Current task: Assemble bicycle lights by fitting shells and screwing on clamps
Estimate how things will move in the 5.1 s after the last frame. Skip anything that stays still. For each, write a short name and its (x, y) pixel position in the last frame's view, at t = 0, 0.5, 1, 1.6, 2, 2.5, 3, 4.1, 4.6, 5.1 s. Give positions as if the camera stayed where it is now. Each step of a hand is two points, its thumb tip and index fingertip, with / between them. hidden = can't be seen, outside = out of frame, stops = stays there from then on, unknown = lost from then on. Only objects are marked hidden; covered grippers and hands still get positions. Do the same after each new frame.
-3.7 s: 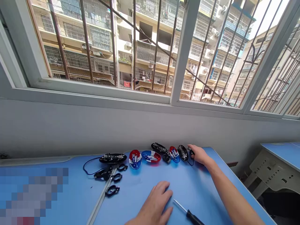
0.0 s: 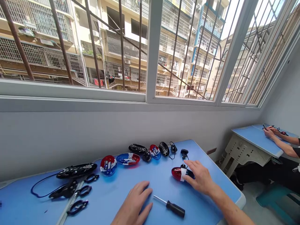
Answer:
red and blue bicycle light with black base: (182, 174) (183, 175) (183, 175) (183, 177) (184, 181) (167, 182) (144, 187) (147, 197) (146, 195) (145, 195)
black wired switch with clamp: (184, 153) (187, 151) (200, 153) (201, 155) (199, 158) (197, 162) (163, 175) (161, 172) (163, 172) (164, 171)
right hand: (186, 173)/(183, 161) (184, 154)/(182, 150) (195, 152)/(196, 159) (194, 152)/(193, 157) (193, 154)/(193, 159) (192, 154)/(189, 157) (164, 166)/(164, 170) (165, 171)/(164, 165) (165, 170)/(164, 166) (165, 170)/(164, 168)

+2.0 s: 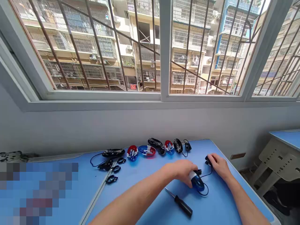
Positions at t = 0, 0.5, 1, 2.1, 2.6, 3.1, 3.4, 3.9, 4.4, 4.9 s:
red and blue bicycle light with black base: (196, 181) (178, 178) (158, 177) (159, 186) (159, 184) (158, 184) (157, 186) stops
black wired switch with clamp: (209, 161) (207, 163) (171, 169) (171, 167) (173, 167) (174, 166) (175, 167) stops
left hand: (191, 189)/(196, 176) (173, 182)/(179, 169) (152, 187)/(157, 169) (153, 201)/(155, 165) (151, 197)/(155, 167) (150, 196)/(156, 179) (131, 174)/(135, 155) (43, 189)/(54, 163) (40, 181)/(46, 160) (149, 204)/(156, 175)
right hand: (208, 155)/(208, 161) (206, 155)/(203, 157) (175, 162)/(176, 165) (177, 166)/(177, 161) (177, 166)/(177, 161) (177, 166)/(177, 164) stops

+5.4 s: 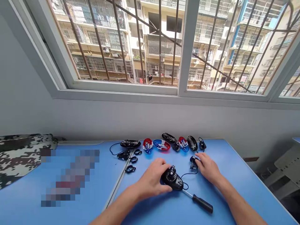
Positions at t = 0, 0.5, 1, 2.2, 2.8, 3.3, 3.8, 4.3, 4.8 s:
red and blue bicycle light with black base: (172, 179) (165, 175) (165, 171) (166, 173) (167, 174) (167, 172) (169, 178) stops
black-handled screwdriver: (197, 201) (197, 201) (195, 197) (184, 176) (188, 170) (170, 158) (172, 162) stops
left hand: (169, 190)/(171, 175) (165, 183)/(166, 167) (163, 179)/(164, 166) (162, 170)/(166, 165) (163, 169)/(168, 166) (161, 181)/(168, 168) (165, 187)/(172, 175) (165, 189)/(174, 175) (165, 189)/(174, 174)
right hand: (197, 159)/(194, 156) (192, 179)/(195, 181) (201, 215)/(199, 201) (185, 171)/(186, 171) (191, 166)/(190, 165) (168, 160)/(167, 157) (170, 164)/(170, 156) (170, 165)/(170, 158) (168, 165)/(169, 161)

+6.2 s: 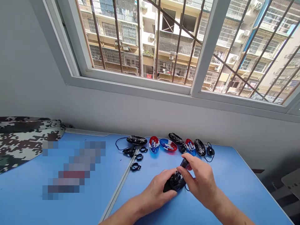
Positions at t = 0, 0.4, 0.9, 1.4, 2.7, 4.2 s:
left hand: (172, 195)/(182, 176) (171, 195)/(183, 177) (177, 183)/(183, 180) stops
right hand: (182, 167)/(181, 157) (182, 169)/(177, 159) (181, 172)/(176, 159) (183, 171)/(177, 164) (183, 169)/(180, 161) (183, 167)/(176, 161)

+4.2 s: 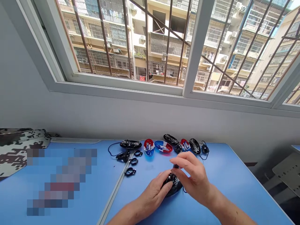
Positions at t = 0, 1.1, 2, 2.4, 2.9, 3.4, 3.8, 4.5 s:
left hand: (172, 182)/(178, 175) (173, 184)/(181, 180) (174, 183)/(180, 182) (175, 184)/(180, 184) (175, 183)/(181, 179) (174, 181)/(181, 177) (175, 181)/(181, 178) (174, 180)/(181, 172)
right hand: (177, 167)/(169, 163) (175, 173)/(170, 170) (176, 170)/(169, 166) (177, 175)/(169, 166) (178, 172)/(169, 164) (176, 171)/(170, 164) (179, 173)/(168, 163) (177, 174)/(169, 163)

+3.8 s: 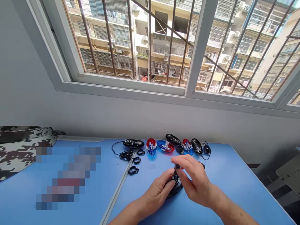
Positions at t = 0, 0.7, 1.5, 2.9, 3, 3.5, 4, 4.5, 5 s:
left hand: (177, 180)/(183, 177) (176, 180)/(183, 171) (171, 199)/(180, 168) (171, 199)/(180, 169) (170, 198)/(180, 169) (170, 199)/(180, 169) (170, 200)/(182, 176) (169, 199)/(181, 168) (169, 199)/(180, 168)

